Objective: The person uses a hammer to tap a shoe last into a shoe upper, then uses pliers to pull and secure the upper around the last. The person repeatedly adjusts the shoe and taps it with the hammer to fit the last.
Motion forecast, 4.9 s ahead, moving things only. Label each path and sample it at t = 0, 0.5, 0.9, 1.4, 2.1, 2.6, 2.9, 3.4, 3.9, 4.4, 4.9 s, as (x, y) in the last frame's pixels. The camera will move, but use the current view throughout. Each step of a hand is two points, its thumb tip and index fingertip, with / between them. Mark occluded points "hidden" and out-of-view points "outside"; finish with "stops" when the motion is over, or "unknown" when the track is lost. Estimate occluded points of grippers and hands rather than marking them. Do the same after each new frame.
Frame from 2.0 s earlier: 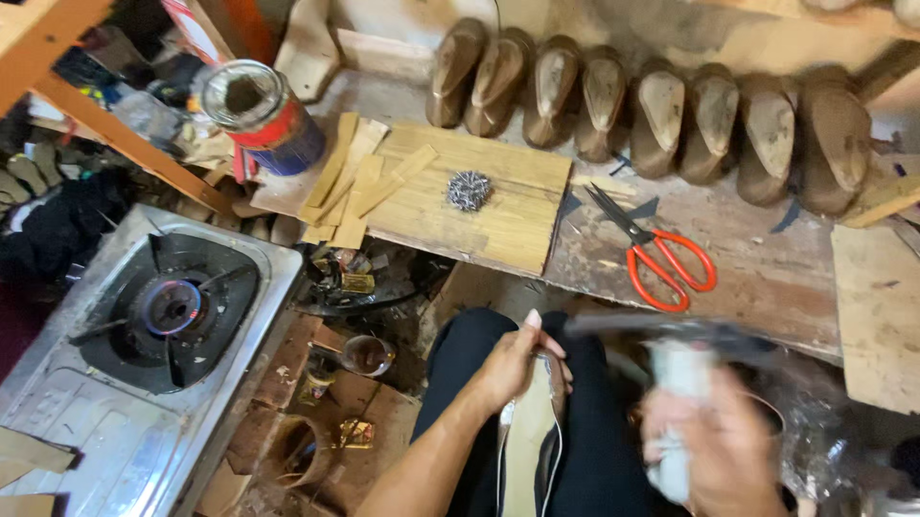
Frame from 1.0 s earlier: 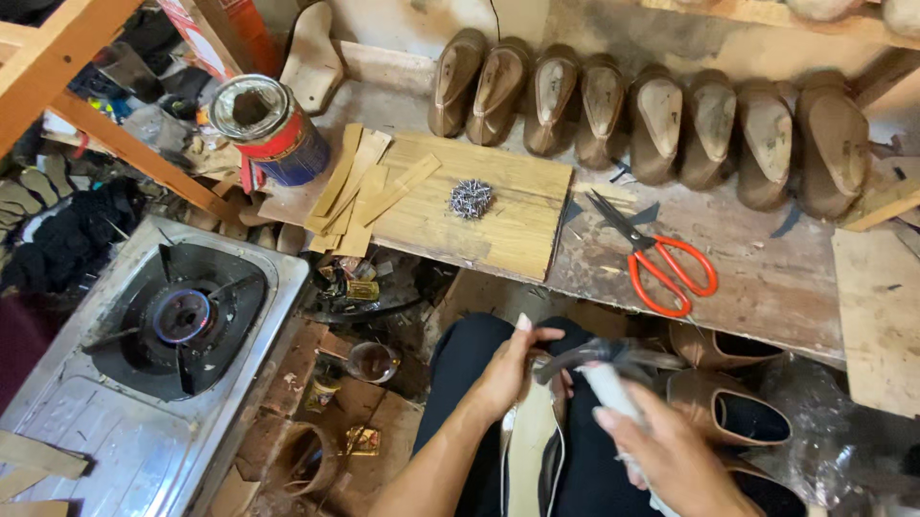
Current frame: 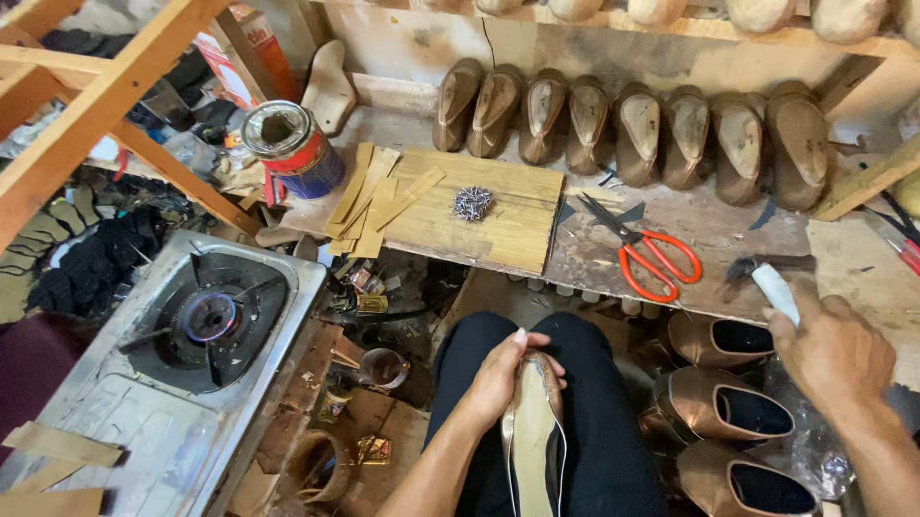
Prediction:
bronze shoe upper on a last: (535, 434) (510, 424) (483, 379) (530, 384) (535, 443) (540, 442) (555, 448) (565, 429) (579, 396) (563, 448) (564, 461)
left hand: (519, 329)/(549, 340) (478, 352)/(502, 352) (412, 298)/(437, 286) (455, 291)/(510, 281) (508, 372)/(511, 343) (524, 444)/(524, 351) (572, 444)/(555, 350) (578, 440)/(566, 365) (567, 394)/(575, 355) (576, 435)/(562, 361) (548, 402)/(558, 362)
right hand: (768, 314)/(794, 284) (541, 464)/(535, 442) (521, 442)/(518, 411) (541, 423)/(547, 379) (528, 436)/(536, 368) (543, 408)/(539, 364) (563, 407)/(560, 368) (587, 412)/(580, 386) (620, 398)/(597, 374) (586, 402)/(581, 382) (578, 403)/(577, 384)

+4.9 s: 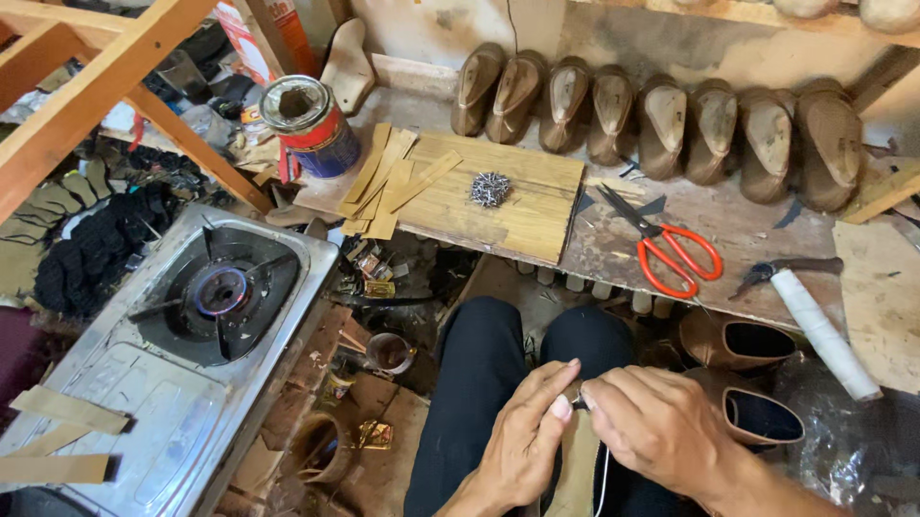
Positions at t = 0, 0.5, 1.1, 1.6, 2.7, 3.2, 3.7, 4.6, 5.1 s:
bronze shoe upper on a last: (578, 467) (551, 457) (547, 451) (565, 456) (548, 430) (584, 452) (560, 436) (564, 444) (567, 442)
pincer pliers with white handles: hidden hidden (665, 471) (614, 434) (572, 285) (647, 435) (612, 399) (620, 430) (622, 415)
left hand: (564, 407)/(575, 367) (544, 412)/(542, 360) (556, 423)/(528, 352) (580, 433)/(555, 360) (553, 422)/(520, 354) (598, 459)/(573, 373) (573, 414)/(546, 345) (577, 419)/(556, 350) (587, 435)/(573, 357)
right hand: (595, 409)/(594, 390) (604, 430)/(599, 412) (643, 498)/(624, 459) (612, 457)/(607, 462) (579, 300)/(575, 305) (667, 472)/(664, 481) (605, 418)/(594, 407) (631, 455)/(612, 436) (622, 436)/(637, 451)

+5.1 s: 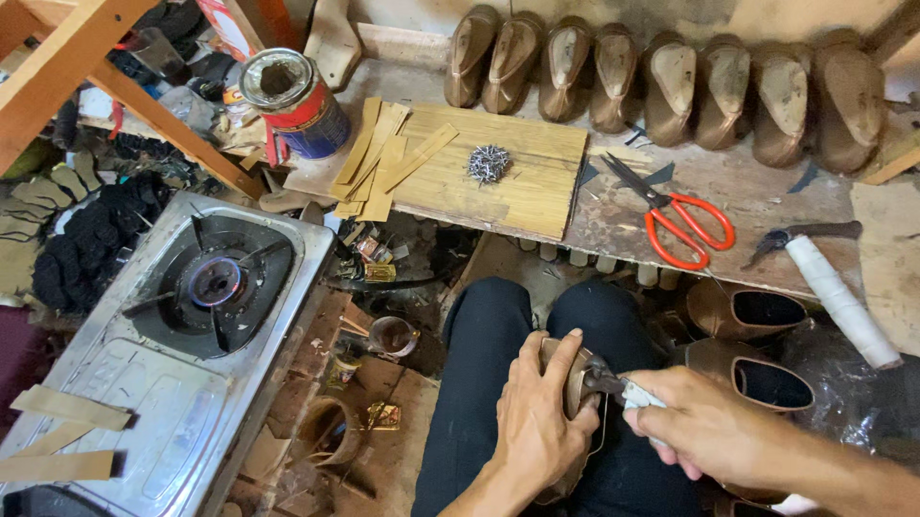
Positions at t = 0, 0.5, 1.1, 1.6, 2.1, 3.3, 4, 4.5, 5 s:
bronze shoe upper on a last: (571, 421) (566, 427) (566, 436) (567, 425) (557, 424) (576, 425) (562, 410) (545, 415) (576, 446)
pincer pliers with white handles: (627, 392) (604, 404) (619, 425) (626, 414) (615, 404) (614, 424) (634, 398) (613, 403) (633, 430)
left hand: (591, 413)/(575, 335) (580, 399)/(565, 331) (556, 406)/(555, 352) (561, 408)/(557, 350) (562, 405)/(545, 336) (570, 394)/(570, 352) (495, 384)/(479, 333) (502, 370)/(507, 333) (580, 356)/(591, 372)
right hand: (627, 413)/(643, 427) (594, 417)/(584, 385) (627, 447)/(606, 436) (621, 429)/(614, 438) (611, 415)/(598, 392) (623, 448)/(607, 437) (626, 418)/(619, 405) (603, 429)/(596, 419) (646, 462)/(619, 444)

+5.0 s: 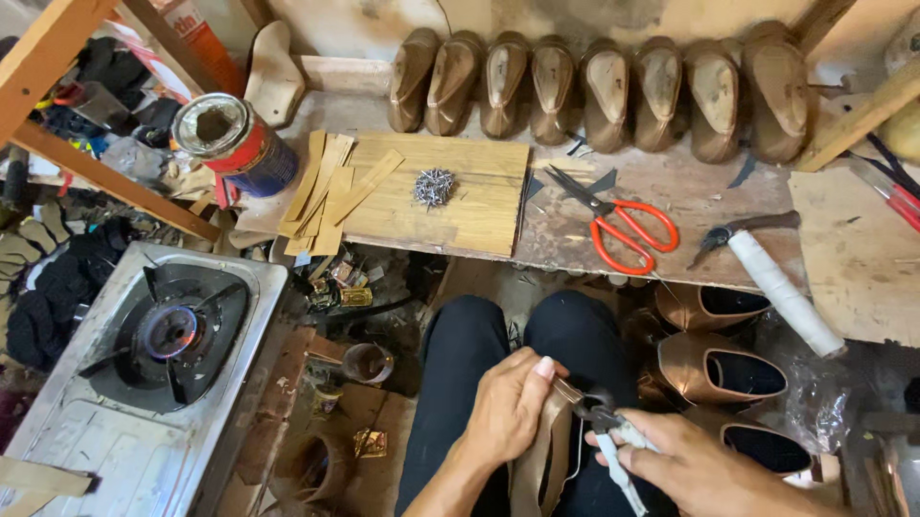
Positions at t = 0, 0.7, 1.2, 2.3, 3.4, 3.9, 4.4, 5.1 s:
bronze shoe upper on a last: (546, 452) (546, 445) (543, 448) (552, 432) (537, 432) (539, 436) (540, 436) (582, 434)
pincer pliers with white handles: (609, 428) (601, 422) (591, 432) (608, 448) (583, 412) (590, 439) (591, 449) (668, 469)
left hand: (542, 362)/(557, 376) (544, 363)/(560, 379) (533, 362)/(553, 381) (559, 430)/(540, 352) (548, 415)/(531, 351) (530, 417)/(522, 364) (537, 429)/(528, 376) (547, 494)/(546, 404)
right hand: (623, 459)/(598, 444) (600, 447)/(598, 455) (589, 456)/(574, 443) (623, 475)/(599, 445) (575, 428)/(569, 405) (595, 466)/(574, 445) (589, 466)/(574, 450) (667, 453)/(623, 420)

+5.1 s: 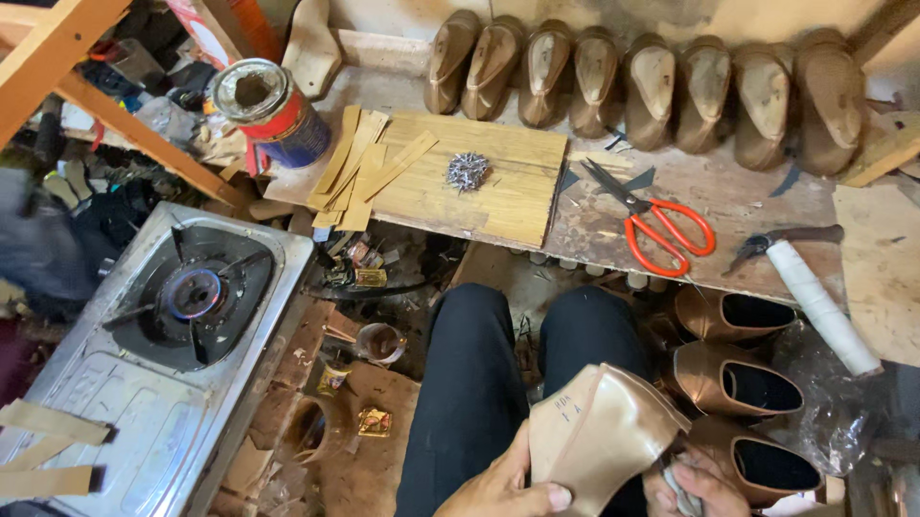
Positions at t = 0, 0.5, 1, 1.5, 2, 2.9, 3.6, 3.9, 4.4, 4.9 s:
bronze shoe upper on a last: (597, 438) (520, 406) (536, 431) (538, 421) (542, 424) (147, 220) (386, 357) (521, 345) (529, 346) (538, 349)
pincer pliers with white handles: (677, 481) (620, 436) (648, 436) (633, 436) (644, 429) (585, 423) (586, 431) (590, 434) (561, 391) (569, 396)
left hand: (558, 494)/(560, 405) (488, 437)/(504, 384) (496, 473)/(502, 403) (505, 463)/(507, 393) (504, 499)/(499, 403) (197, 263)/(108, 224) (355, 428)/(344, 353) (504, 368)/(502, 327) (523, 362)/(527, 332) (538, 371)/(535, 333)
right hand: (678, 465)/(635, 429) (624, 467)/(593, 441) (660, 461)/(636, 457) (621, 447)/(616, 464) (644, 450)/(636, 461) (565, 422)/(565, 400) (570, 446)/(561, 410) (579, 455)/(578, 456) (563, 411)/(551, 391) (574, 417)/(573, 390)

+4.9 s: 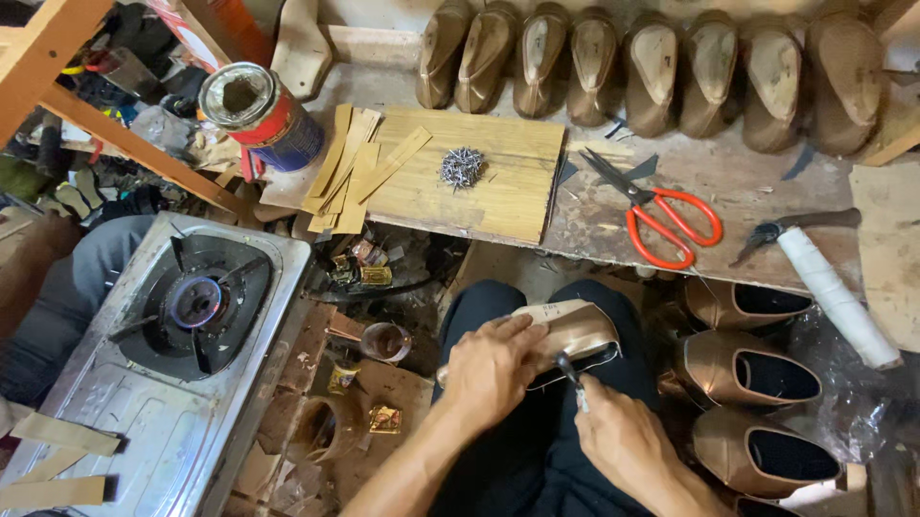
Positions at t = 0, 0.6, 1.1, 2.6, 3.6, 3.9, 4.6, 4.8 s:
pincer pliers with white handles: (578, 388) (639, 390) (593, 368) (551, 402) (560, 392) (569, 396) (581, 369) (562, 380)
left hand: (544, 364)/(540, 325) (545, 356)/(554, 307) (544, 350)/(550, 299) (516, 373)/(526, 339) (523, 360)/(522, 340) (529, 360)/(533, 332) (514, 361)/(528, 320) (513, 359)/(523, 318)
right hand: (583, 409)/(582, 381) (613, 387)/(613, 366) (582, 380)/(594, 388) (556, 420)/(543, 399) (559, 414)/(558, 408) (574, 417)/(572, 401) (577, 387)/(588, 383) (563, 390)/(576, 389)

